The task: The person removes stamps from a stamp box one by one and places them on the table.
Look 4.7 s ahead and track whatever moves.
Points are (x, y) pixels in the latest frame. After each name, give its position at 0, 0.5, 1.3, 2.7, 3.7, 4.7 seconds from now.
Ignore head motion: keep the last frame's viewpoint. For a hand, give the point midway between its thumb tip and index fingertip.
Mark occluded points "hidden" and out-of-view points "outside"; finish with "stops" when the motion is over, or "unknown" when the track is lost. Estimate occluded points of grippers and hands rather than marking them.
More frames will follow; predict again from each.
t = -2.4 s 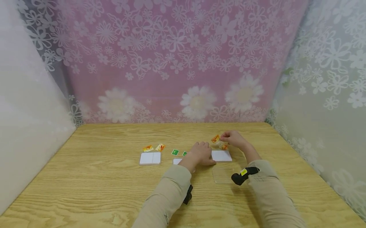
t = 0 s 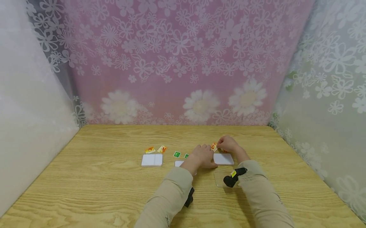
left hand: (217, 161) (217, 164) (217, 163) (219, 166) (223, 185) (223, 178)
right hand: (221, 147) (221, 149) (227, 146) (233, 167) (234, 182) (234, 178)

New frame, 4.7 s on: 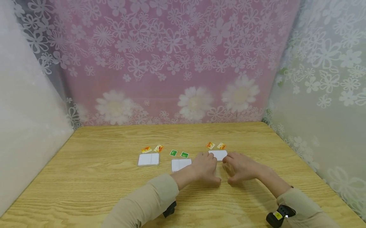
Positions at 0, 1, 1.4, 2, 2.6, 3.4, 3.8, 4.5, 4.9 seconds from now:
clear plastic box lid: (221, 169) (221, 160) (221, 156) stops
left hand: (219, 172) (219, 162) (219, 159) stops
right hand: (229, 171) (230, 160) (229, 157) (228, 155) stops

